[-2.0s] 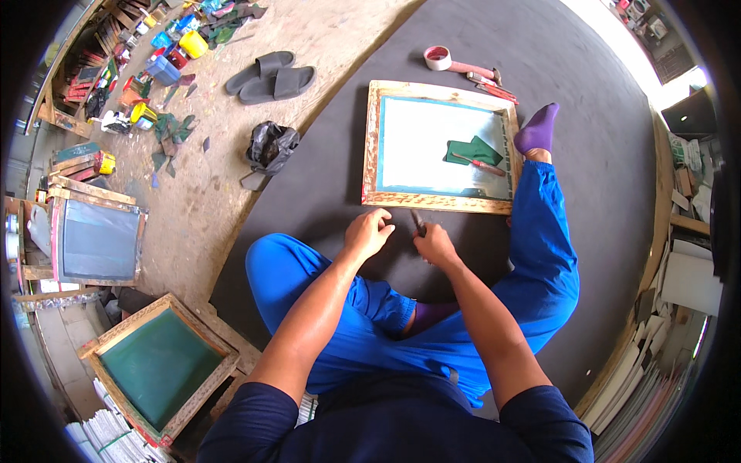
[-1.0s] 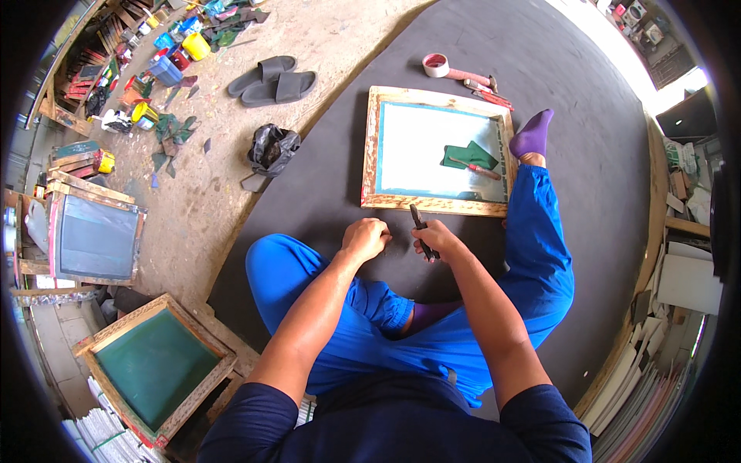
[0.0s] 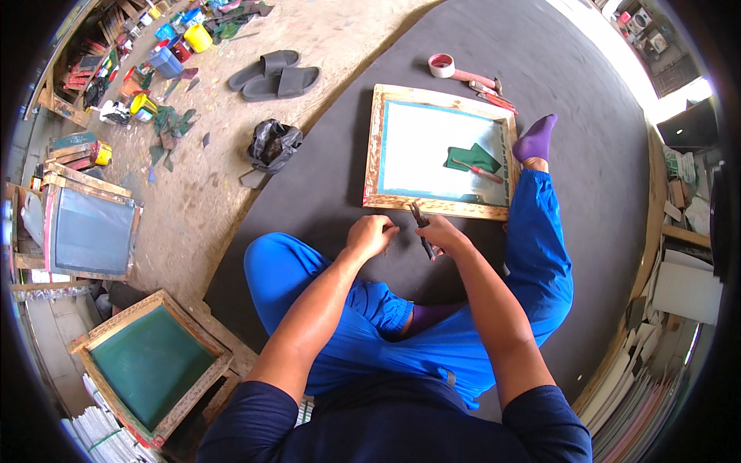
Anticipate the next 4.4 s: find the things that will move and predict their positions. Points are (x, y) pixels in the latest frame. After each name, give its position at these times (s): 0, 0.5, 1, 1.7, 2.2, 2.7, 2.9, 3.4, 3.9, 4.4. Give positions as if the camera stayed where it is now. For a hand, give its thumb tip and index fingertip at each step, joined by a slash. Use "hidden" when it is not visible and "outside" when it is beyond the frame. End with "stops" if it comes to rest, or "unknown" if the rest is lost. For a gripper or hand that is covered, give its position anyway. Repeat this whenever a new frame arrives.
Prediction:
black-handled pliers: (424, 231) (407, 245) (407, 249) (428, 226) (436, 220) (418, 222) (417, 229) (403, 247) (417, 233) (419, 227)
left hand: (396, 229)/(391, 228) (392, 227)/(390, 223) (385, 226)/(374, 232) (394, 231)/(382, 234) stops
right hand: (416, 231)/(422, 236) (405, 252)/(411, 251) (404, 256)/(411, 255) (420, 226)/(429, 233) (427, 222)/(434, 229) (416, 229)/(423, 233) (415, 235)/(421, 239) (394, 259)/(397, 256) (408, 228)/(409, 235) (407, 224)/(412, 232)

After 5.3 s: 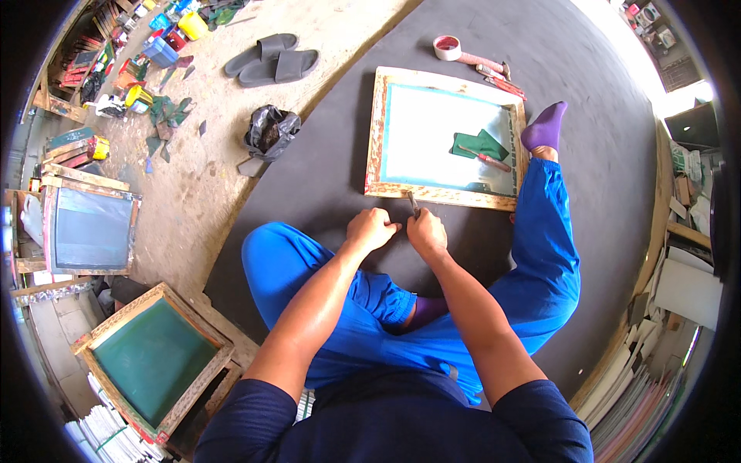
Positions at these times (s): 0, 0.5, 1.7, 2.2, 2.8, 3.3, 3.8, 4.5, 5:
black-handled pliers: (416, 212) (399, 236) (417, 214) (411, 208) (398, 223) (405, 237) (392, 227) (383, 226) (377, 223)
red-handled screwdriver: (485, 159) (485, 159) (485, 159) (485, 159) (485, 159) (485, 159) (485, 159) (471, 151) (420, 218)
left hand: (398, 225)/(386, 226) (392, 212)/(389, 217) (398, 219)/(382, 222) (393, 212)/(382, 218) (382, 201)/(380, 210) (390, 212)/(376, 216) (392, 210)/(396, 215) (385, 208)/(388, 212) (382, 200)/(383, 206)
right hand: (414, 217)/(420, 218) (399, 243)/(405, 238) (408, 212)/(412, 221) (406, 214)/(408, 229) (399, 231)/(404, 231) (397, 244)/(403, 246) (447, 189)/(455, 184) (474, 160)/(476, 160) (419, 231)/(420, 215)

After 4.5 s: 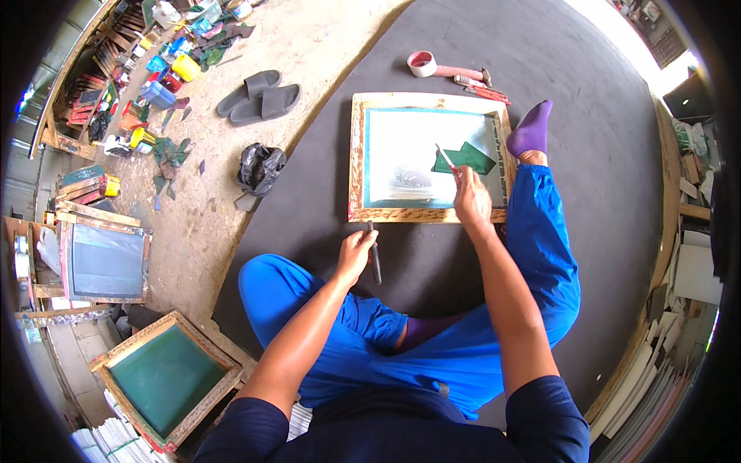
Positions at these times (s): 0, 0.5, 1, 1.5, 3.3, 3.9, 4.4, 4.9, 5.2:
black-handled pliers: (374, 250) (368, 248) (368, 246) (368, 247) (369, 249) (388, 256) (401, 255) (400, 248) (395, 248)
red-handled screwdriver: (453, 168) (407, 240) (407, 235) (405, 234) (435, 199) (447, 193) (453, 188) stops
left hand: (374, 233)/(379, 236) (370, 226)/(373, 231) (370, 225)/(373, 230) (370, 226)/(373, 228) (371, 230)/(376, 235) (388, 239)/(388, 247) (398, 233)/(397, 238) (382, 228)/(385, 234) (378, 227)/(383, 232)
right hand: (458, 176)/(461, 175) (409, 253)/(409, 237) (409, 250)/(409, 234) (402, 247)/(405, 232) (441, 207)/(441, 198) (443, 200)/(447, 193) (394, 255)/(386, 248) (396, 252)/(388, 241) (394, 248)/(383, 242)

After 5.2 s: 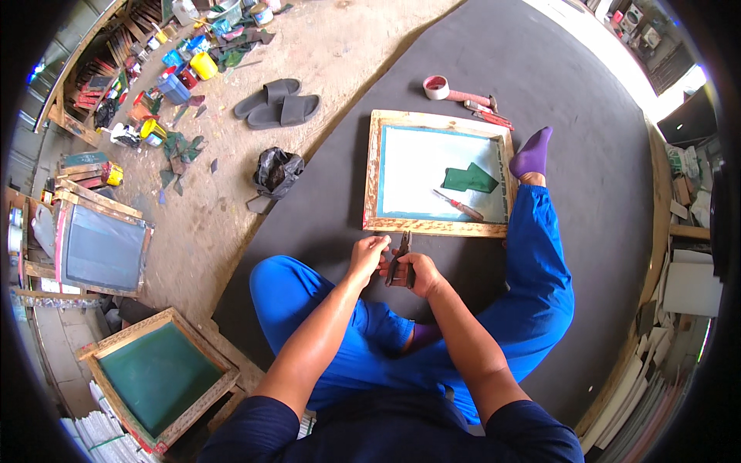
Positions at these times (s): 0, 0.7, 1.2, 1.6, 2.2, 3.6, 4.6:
black-handled pliers: (402, 258) (404, 251) (400, 248) (399, 251) (401, 255) (397, 262) (389, 271)
left hand: (387, 237)/(391, 242) (386, 236)/(390, 239) (382, 236)/(387, 239) (379, 235)/(383, 238) (390, 240)/(394, 245) (388, 239)/(393, 246) (384, 254)/(386, 250)
right hand: (401, 257)/(391, 251) (402, 246)/(392, 249) (392, 246)/(389, 253) (392, 256)/(392, 264) (395, 254)/(388, 255) (394, 275)/(394, 274) (389, 288)/(386, 273)

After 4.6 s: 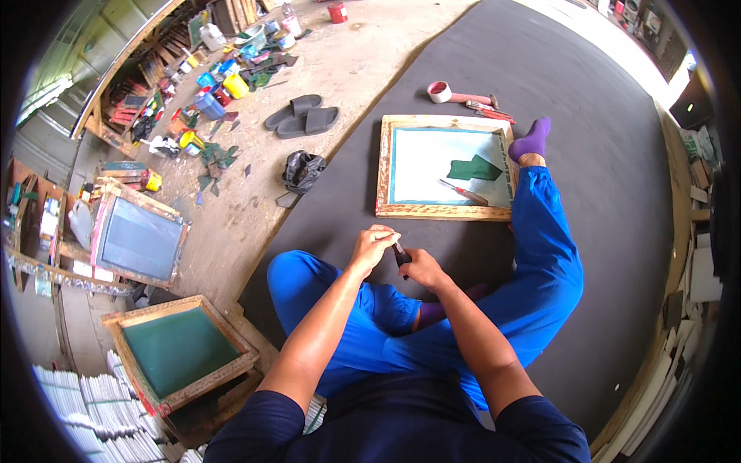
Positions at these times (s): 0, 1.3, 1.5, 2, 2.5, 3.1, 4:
black-handled pliers: (402, 256) (401, 218) (399, 217) (398, 217) (399, 219) (395, 244) (402, 222)
left hand: (395, 237)/(398, 235) (415, 230)/(418, 228) (414, 227)/(417, 233) (411, 217)/(420, 233) (399, 216)/(408, 225) (403, 233)/(404, 240) (395, 242)/(389, 252)
right hand: (402, 271)/(400, 259) (417, 236)/(412, 242) (416, 235)/(412, 241) (415, 235)/(411, 239) (406, 242)/(404, 240) (402, 272)/(402, 267) (407, 230)/(399, 236)

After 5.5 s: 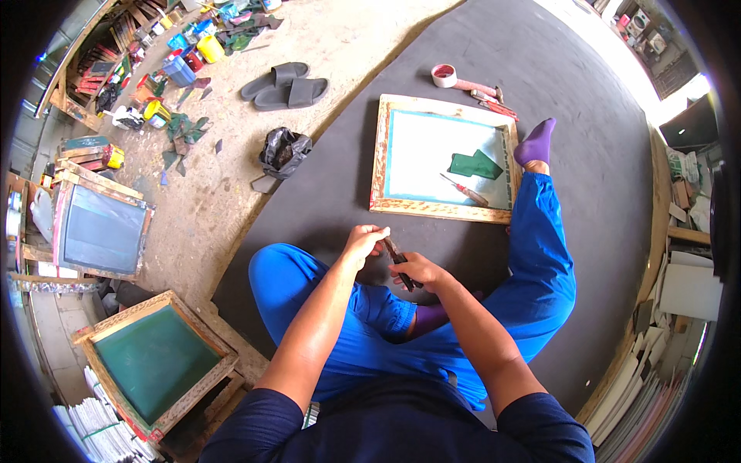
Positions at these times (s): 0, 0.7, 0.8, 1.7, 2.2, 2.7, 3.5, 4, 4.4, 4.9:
black-handled pliers: (398, 260) (440, 231) (445, 236) (458, 239) stops
red-handled screwdriver: (464, 189) (464, 189) (464, 189) (453, 184) (421, 236) (418, 233) (441, 229) (443, 227) (443, 227) (458, 189)
left hand: (388, 228)/(387, 235) (409, 221)/(406, 208) (408, 225)/(405, 208) (402, 238)/(400, 208) (400, 240)/(400, 208) (402, 240)/(399, 206) (407, 225)/(400, 207) (405, 211)/(401, 209) (398, 210)/(397, 206) (395, 243)/(383, 245)
right hand: (389, 267)/(392, 268) (432, 248)/(438, 230) (433, 253)/(442, 231) (457, 194)/(459, 192) (421, 242)/(421, 241) (419, 240)/(421, 233) (446, 237)/(447, 228) (447, 237)/(449, 228) (447, 236)/(449, 228) (465, 196)/(464, 190)

